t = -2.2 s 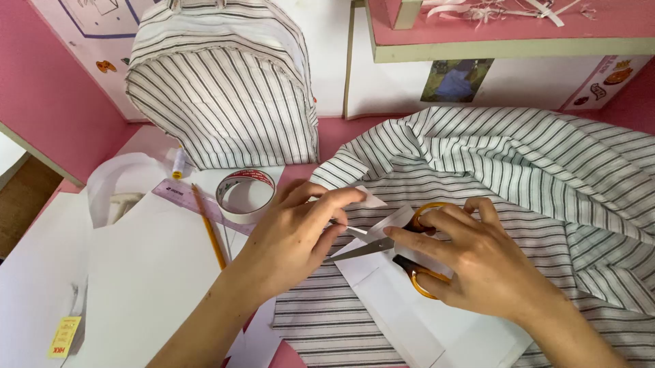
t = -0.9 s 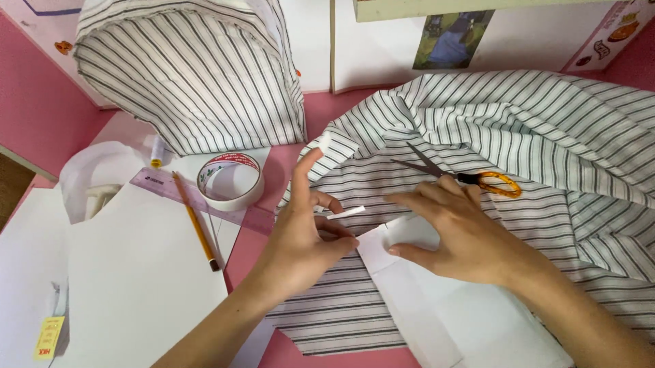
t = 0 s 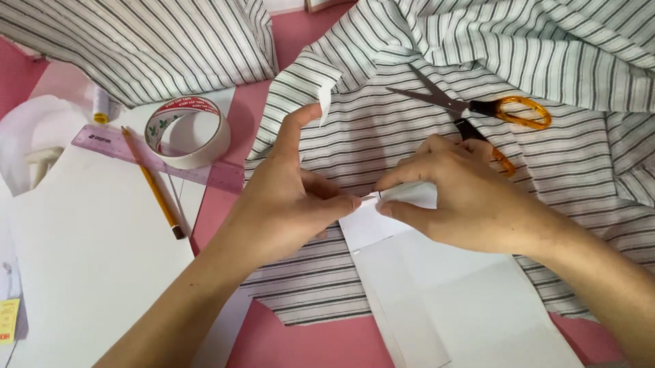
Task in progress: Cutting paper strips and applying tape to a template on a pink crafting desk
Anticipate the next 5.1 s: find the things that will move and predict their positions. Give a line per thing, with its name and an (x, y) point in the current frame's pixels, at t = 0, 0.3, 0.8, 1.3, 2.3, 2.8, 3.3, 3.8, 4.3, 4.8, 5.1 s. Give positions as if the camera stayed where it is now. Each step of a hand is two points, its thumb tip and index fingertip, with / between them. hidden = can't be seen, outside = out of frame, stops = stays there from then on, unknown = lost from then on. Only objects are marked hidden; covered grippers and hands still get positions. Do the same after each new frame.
creased white paper template: (450, 296) (450, 293) (446, 293) (445, 293) (442, 295) (434, 294) (433, 289) (430, 277) (437, 275) (434, 277) (434, 263)
wide piece of white tape: (324, 102) (322, 109) (320, 108) (322, 111) (322, 123) (319, 128) (299, 115) (328, 118) (331, 115) (335, 126) (320, 114)
thin white tape strip: (366, 198) (369, 195) (367, 197) (367, 199) (364, 204) (361, 206) (348, 212) (354, 195) (361, 190) (361, 192) (364, 174)
left hand: (358, 204)/(329, 114) (358, 200)/(327, 124) (356, 201)/(324, 123) (352, 205)/(327, 123) (352, 210)/(324, 136) (346, 210)/(319, 140) (347, 205)/(302, 121) (337, 218)/(331, 131) (328, 199)/(326, 132) (348, 195)/(333, 140) (344, 182)/(320, 133)
right hand: (381, 210)/(374, 195) (381, 209)/(372, 196) (382, 202)/(372, 196) (383, 185)/(372, 193) (374, 197)/(369, 200) (374, 203)/(365, 203) (373, 206)/(362, 200) (380, 189)/(370, 189) (374, 203)/(374, 191) (374, 195)/(366, 196) (385, 175)/(377, 178)

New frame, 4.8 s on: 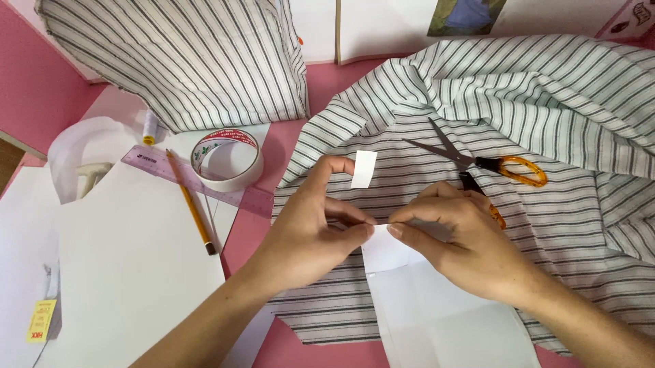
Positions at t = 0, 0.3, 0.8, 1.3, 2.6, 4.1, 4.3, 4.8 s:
orange-handled scissors: (468, 163) (468, 163) (468, 163) (468, 163) (451, 171) (382, 193) (436, 149) (471, 130)
creased white paper template: (442, 309) (442, 296) (426, 283) (439, 285) (367, 286) (374, 288) (405, 244) (427, 274)
wide piece of white tape: (363, 170) (352, 159) (349, 144) (371, 156) (317, 109) (285, 100) (238, 82) (382, 195)
thin white tape strip: (381, 227) (384, 212) (386, 197) hidden (366, 187) (355, 177) hidden hidden
left hand: (371, 229)/(361, 181) (369, 218)/(349, 174) (358, 201)/(351, 155) (388, 238)/(369, 176) (346, 187)/(315, 129) (332, 172)/(294, 116) (299, 157)/(249, 100) (315, 260)/(366, 206)
right hand: (392, 230)/(384, 230) (402, 214)/(394, 216) (409, 202)/(403, 208) (410, 220)/(400, 190) (442, 223)/(455, 167) (402, 236)/(376, 200) (467, 162)/(444, 156) (466, 159)/(466, 121)

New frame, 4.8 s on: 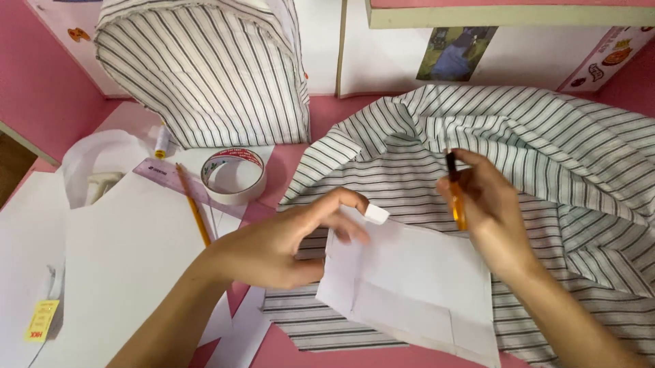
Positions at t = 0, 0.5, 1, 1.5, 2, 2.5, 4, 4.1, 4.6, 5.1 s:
orange-handled scissors: (451, 164) (401, 198) (381, 213) (396, 197) (373, 226) (371, 225) (370, 227) (371, 227) (412, 188) (384, 216)
wide piece of white tape: (376, 214) (338, 147) (307, 138) (287, 140) (336, 179) (329, 177) (324, 180) (324, 180) (321, 179) (291, 109)
thin white tape strip: hidden hidden hidden hidden hidden hidden (333, 174) (334, 175) (338, 180) (342, 185)
left hand: (315, 268)/(362, 222) (346, 202)/(335, 162) (352, 214)/(314, 154) (287, 152)/(286, 147) (330, 189)/(335, 188) (322, 183)/(327, 182) (323, 183)/(325, 185) (324, 183)/(326, 185) (315, 185)/(320, 179) (323, 184)/(288, 123)
right hand: (446, 188)/(447, 156) (392, 247)/(405, 186) (386, 256)/(389, 198) (389, 247)/(406, 185) (378, 275)/(368, 230) (370, 271)/(363, 226) (371, 271)/(366, 222) (375, 272)/(369, 221) (403, 231)/(412, 178) (407, 250)/(397, 201)

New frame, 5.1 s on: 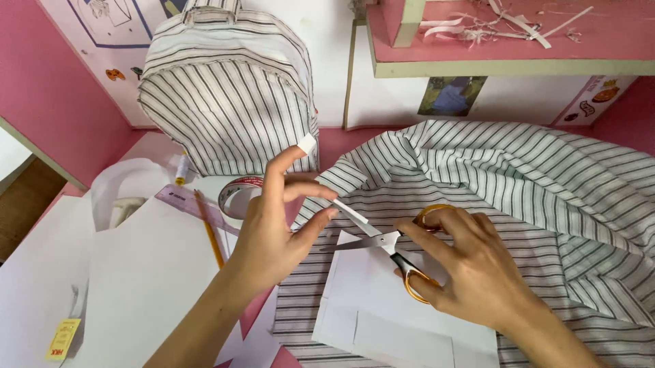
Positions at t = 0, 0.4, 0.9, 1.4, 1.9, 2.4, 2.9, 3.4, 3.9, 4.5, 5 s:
orange-handled scissors: (390, 240) (391, 246) (394, 235) (420, 204) (441, 221) stops
wide piece of white tape: (307, 144) (330, 160) (338, 199) (324, 195) (378, 236) (385, 240) (394, 255) (405, 265) (406, 266) (405, 267) (399, 263)
thin white tape strip: (351, 212) (352, 221) (363, 217) (369, 223) (355, 304) (353, 308) (350, 320) (351, 316) stops
left hand: (335, 210)/(304, 156) (337, 213)/(322, 165) (331, 206)/(332, 196) (342, 219)/(331, 204) (339, 300)/(371, 246) (338, 302)/(378, 248) (352, 323)/(386, 261) (356, 336)/(392, 272) (350, 332)/(393, 271) (366, 340)/(394, 272) (342, 325)/(386, 270)
right hand: (412, 273)/(401, 227) (412, 277)/(397, 231) (415, 266)/(404, 224) (437, 235)/(432, 199) (463, 250)/(439, 240) (409, 338)/(399, 329) (369, 348)/(359, 334) (365, 346)/(358, 338) (365, 349)/(359, 335) (365, 347)/(355, 337) (363, 342)/(358, 324)

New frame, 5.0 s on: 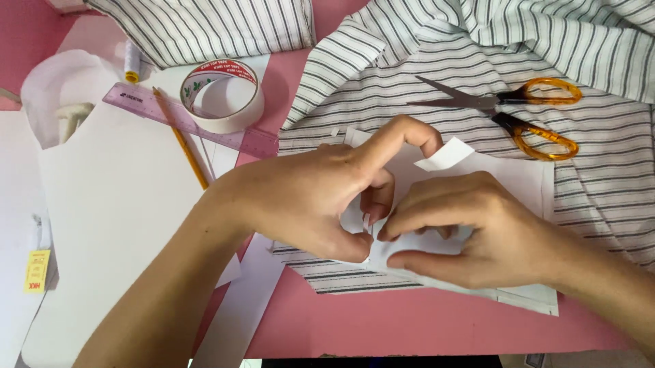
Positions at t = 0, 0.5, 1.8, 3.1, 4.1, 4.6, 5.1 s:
creased white paper template: (448, 219) (448, 219) (448, 219) (448, 219) (431, 174) (438, 174) (438, 174)
wide piece of white tape: (445, 155) (447, 171) (449, 183) (443, 155) (422, 147) (441, 165) (448, 170)
thin white tape strip: (367, 231) (367, 231) (367, 233) (370, 232) (380, 214) (389, 217) (389, 216)
left hand: (360, 246)/(424, 168) (373, 259)/(433, 179) (366, 255)/(434, 188) (359, 243)/(428, 162) (381, 232)/(411, 157) (370, 224)/(428, 175) (373, 224)/(431, 182)
right hand: (389, 263)/(382, 241) (388, 261)/(378, 259) (387, 260)/(378, 257) (383, 265)/(377, 257) (422, 252)/(408, 255) (422, 243)/(413, 253) (419, 242)/(411, 249)

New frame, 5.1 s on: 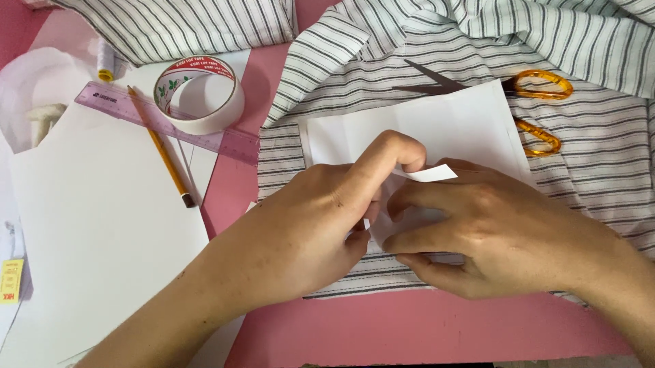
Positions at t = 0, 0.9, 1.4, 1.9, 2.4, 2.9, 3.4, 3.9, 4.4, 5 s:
wide piece of white tape: (428, 174) (443, 181) (415, 150) (398, 135) (397, 129) (399, 130) (401, 136) (326, 85) (331, 88) (356, 87)
thin white tape strip: (366, 224) (364, 227) (362, 229) (359, 227) (359, 229) (360, 228) (360, 232) (358, 224) (358, 234) (358, 234)
left hand: (351, 231)/(409, 187) (370, 230)/(425, 187) (316, 206)/(388, 163) (334, 186)/(374, 145) (340, 182)/(371, 141) (337, 186)/(376, 138) (339, 196)/(378, 142) (331, 171)/(322, 102) (338, 184)/(325, 100) (342, 109)/(352, 103)
right hand: (401, 249)/(393, 255) (414, 265)/(388, 262) (411, 261)/(364, 252) (405, 262)/(365, 251) (404, 265)/(363, 257) (407, 265)/(365, 258) (403, 269)/(365, 260) (422, 265)/(367, 259) (420, 274)/(360, 265) (519, 121)/(505, 94)

